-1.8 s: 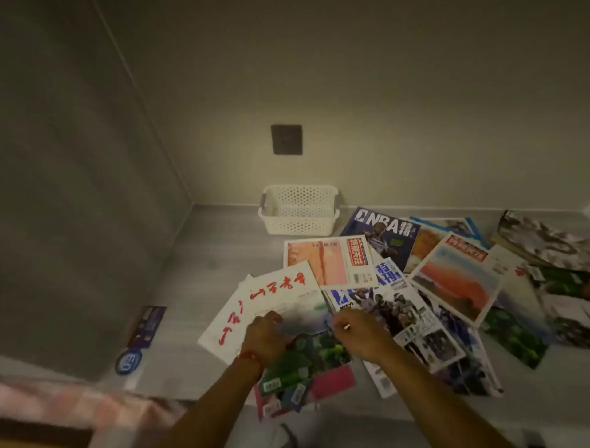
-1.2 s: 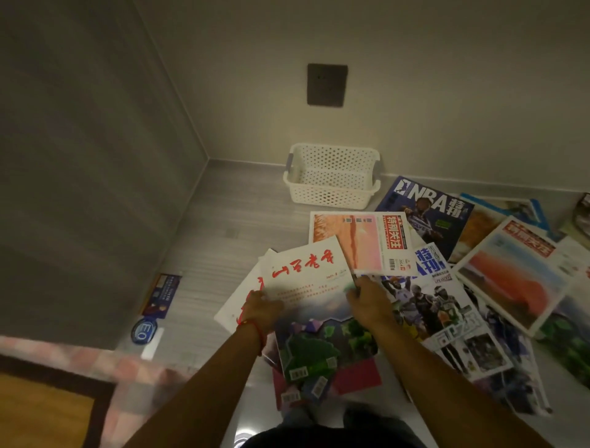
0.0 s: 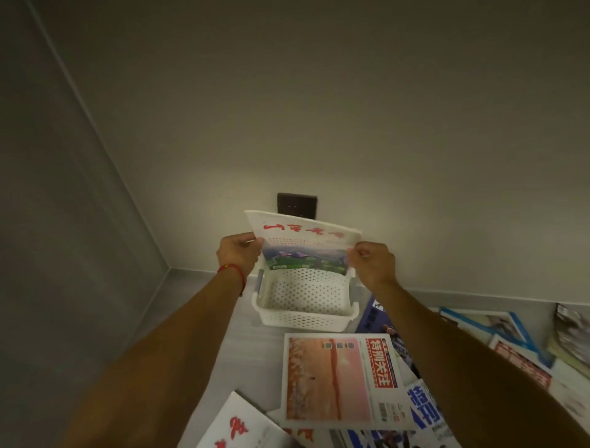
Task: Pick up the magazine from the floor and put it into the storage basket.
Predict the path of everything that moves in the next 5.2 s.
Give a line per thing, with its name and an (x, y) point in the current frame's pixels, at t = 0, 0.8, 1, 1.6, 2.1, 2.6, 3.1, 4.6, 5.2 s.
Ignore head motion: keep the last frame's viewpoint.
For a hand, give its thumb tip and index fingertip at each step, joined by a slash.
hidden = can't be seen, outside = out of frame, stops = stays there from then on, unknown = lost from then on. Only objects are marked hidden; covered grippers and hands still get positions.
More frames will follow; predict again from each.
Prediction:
white magazine with green lotus cover: (305, 246) (305, 247) (308, 255) (296, 289) (296, 289) (296, 289) (296, 289) hidden hidden
white magazine with autumn forest cover: hidden hidden hidden outside outside (277, 407) (308, 238) (306, 248) (306, 248)
small magazine with red mountain and blue sky cover: (521, 365) (521, 365) (521, 365) (521, 365) (521, 365) (521, 365) hidden (529, 414) (540, 428)
left hand: (265, 240)/(259, 237) (272, 249)/(263, 240) (271, 265)/(259, 251) outside/(223, 447) outside (226, 354)/(217, 323) (256, 243)/(257, 243) (334, 336)/(341, 318) outside/(442, 415)
right hand: (351, 251)/(346, 259) (346, 264)/(344, 258) (349, 273)/(348, 266) outside/(316, 445) outside/(301, 437) (320, 390)/(308, 371) (353, 238)/(352, 237) (467, 398)/(498, 381) (545, 440)/outside

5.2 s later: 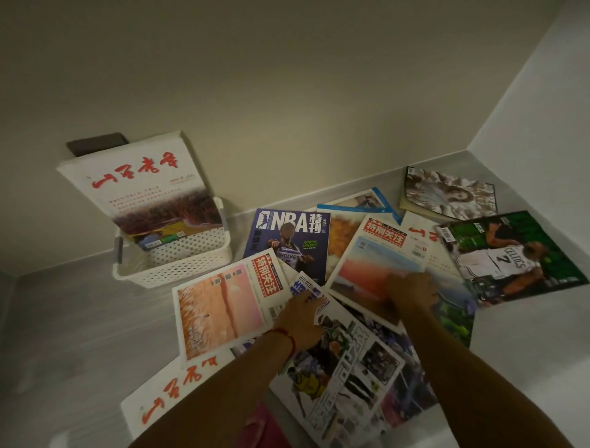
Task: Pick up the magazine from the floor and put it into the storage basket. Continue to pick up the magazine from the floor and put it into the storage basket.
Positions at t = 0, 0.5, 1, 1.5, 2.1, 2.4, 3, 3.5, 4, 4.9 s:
small magazine with red mountain and blue sky cover: (378, 272) (383, 259) (369, 295) (355, 307) stops
white NBA magazine with group of players: (327, 360) (327, 360) (327, 360) (317, 373) (243, 356) (127, 232) (139, 208) (143, 199) (134, 207) (134, 207)
white magazine with pink lake cover: (198, 406) (198, 406) (198, 406) (198, 406) (198, 406) (198, 406) (198, 406) (198, 406) (205, 441) outside
left hand: (319, 326)/(321, 294) (306, 304)/(313, 295) (265, 384)/(259, 364) (279, 372)/(275, 357) (186, 334)/(190, 307) (53, 233)/(57, 223) (86, 212)/(84, 209) (116, 228)/(100, 206) (139, 428)/(132, 408) outside/(4, 447)
right hand: (392, 277)/(420, 280) (413, 262)/(411, 254) (343, 322)/(341, 290) (299, 320)/(320, 295) (299, 293)/(291, 297) (201, 196)/(204, 195) (190, 185)/(194, 181) (188, 205)/(192, 173) (221, 379)/(229, 378) (159, 400)/(154, 401)

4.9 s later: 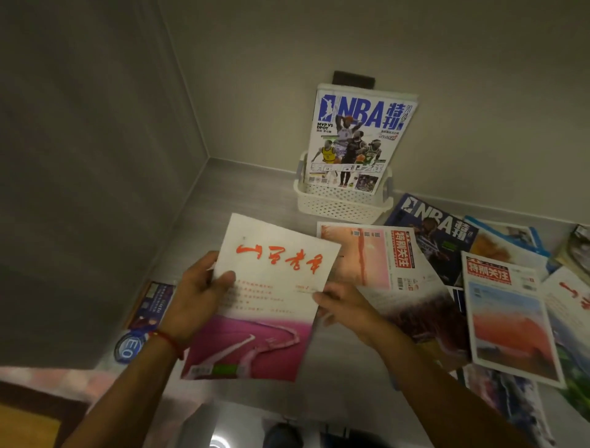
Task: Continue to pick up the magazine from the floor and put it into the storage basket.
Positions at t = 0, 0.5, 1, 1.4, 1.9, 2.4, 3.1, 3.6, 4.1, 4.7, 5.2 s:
white magazine with pink lake cover: (263, 300) (360, 122) (374, 129) (383, 118) (437, 111) (437, 111) (437, 111) (437, 111) (437, 111) hidden hidden
white magazine with autumn forest cover: (419, 319) (419, 319) (419, 319) (419, 319) (419, 319) (403, 322) (456, 255) (386, 205) (371, 121) (357, 143) (359, 140)
small magazine with orange and pink sunset cover: (367, 257) (367, 257) (367, 257) (367, 257) (367, 257) (341, 262) (326, 279) stops
left hand: (233, 271)/(237, 261) (296, 114)/(296, 130) (321, 131)/(320, 132) (325, 135)/(314, 128) (336, 206)/(348, 189) (330, 306)/(339, 278) (417, 267)/(418, 262) (341, 208)/(345, 198) (323, 125)/(320, 134) (322, 139)/(308, 140) (320, 156)/(306, 148)
right hand: (314, 294)/(308, 293) (399, 138)/(397, 139) (394, 152)/(393, 154) (384, 165)/(385, 153) (423, 278)/(434, 272) (414, 307)/(444, 288) (490, 249)/(481, 228) (454, 166)/(437, 187) (440, 86)/(430, 103) (407, 118)/(399, 128) (410, 160)/(412, 153)

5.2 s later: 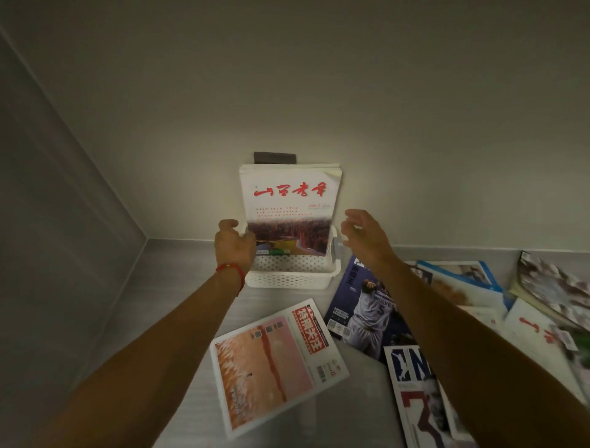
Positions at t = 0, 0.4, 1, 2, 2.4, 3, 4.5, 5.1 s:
small magazine with red mountain and blue sky cover: (480, 375) (480, 375) (503, 378) (471, 371) stops
NBA magazine with large number 3: (426, 402) (426, 402) outside (304, 356) (269, 290) (285, 209) (290, 213) (290, 213)
left hand: (253, 231)/(238, 223) (352, 385)/(358, 368) (432, 425)/(434, 420) (260, 317)/(272, 309) (218, 265)/(229, 257) (240, 213)/(245, 203) (339, 304)/(345, 289) (357, 316)/(341, 297)
right hand: (343, 223)/(345, 213) (446, 376)/(445, 387) (502, 440)/(502, 411) (352, 320)/(345, 318) (334, 269)/(327, 269) (342, 208)/(338, 209) (411, 313)/(405, 318) (453, 359)/(445, 344)

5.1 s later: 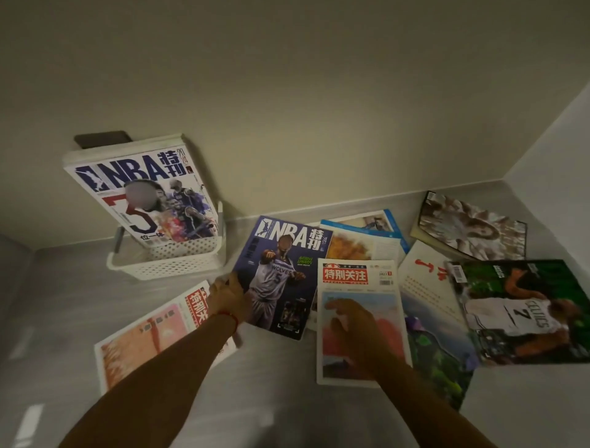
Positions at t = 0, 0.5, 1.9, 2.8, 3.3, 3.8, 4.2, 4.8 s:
dark blue NBA magazine with player in white: (278, 275) (286, 271) (148, 191) (158, 200) stops
green NBA magazine with Celtics player on back: (522, 310) (522, 310) (522, 310) (522, 310) (522, 310) (517, 320) (461, 336) (362, 318)
left hand: (249, 291)/(236, 275) (252, 272)/(249, 264) (116, 218)/(103, 215) (158, 280)/(153, 256) (349, 356)/(353, 319) (391, 363)/(394, 346) (421, 340)/(426, 321) (307, 321)/(283, 290)
right hand: (335, 318)/(330, 305) (323, 310)/(324, 296) (182, 181)/(190, 187) (243, 256)/(243, 239) (445, 316)/(467, 305) (470, 356)/(487, 331) (420, 369)/(428, 375) (437, 299)/(435, 290)

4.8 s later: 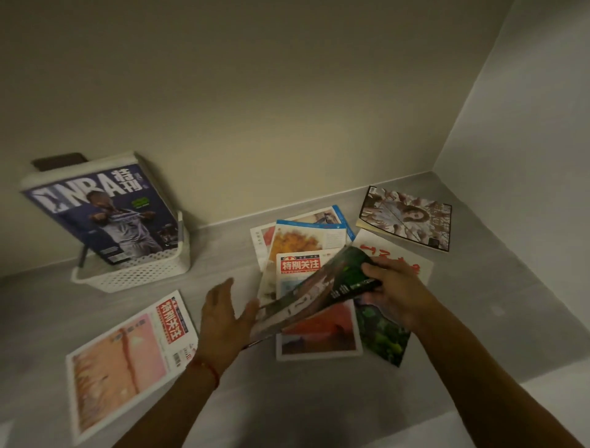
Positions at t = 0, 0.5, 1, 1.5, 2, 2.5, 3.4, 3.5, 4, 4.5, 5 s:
green NBA magazine with Celtics player on back: (309, 296) (202, 282) (63, 240) (80, 219) (113, 223) (118, 222) stops
white magazine with green lotus cover: (389, 296) (389, 296) (389, 296) (389, 296) (389, 296) (389, 296) (387, 297) (385, 298) (403, 283) (266, 250) (77, 213)
left hand: (257, 299)/(237, 278) (170, 279)/(175, 263) (27, 257)/(36, 253) (46, 232)/(50, 232) (79, 236)/(84, 233) (140, 277)/(140, 259) (339, 331)/(321, 293) (339, 331)/(315, 292) (330, 332)/(323, 300) (228, 258)/(225, 246) (31, 229)/(37, 235)
right hand: (363, 268)/(362, 262) (256, 251)/(250, 238) (133, 214)/(134, 211) (133, 196)/(139, 199) (159, 206)/(155, 212) (229, 254)/(222, 243) (405, 281)/(431, 279) (410, 282)/(429, 288) (439, 265)/(438, 259) (309, 230)/(302, 219) (128, 196)/(133, 182)

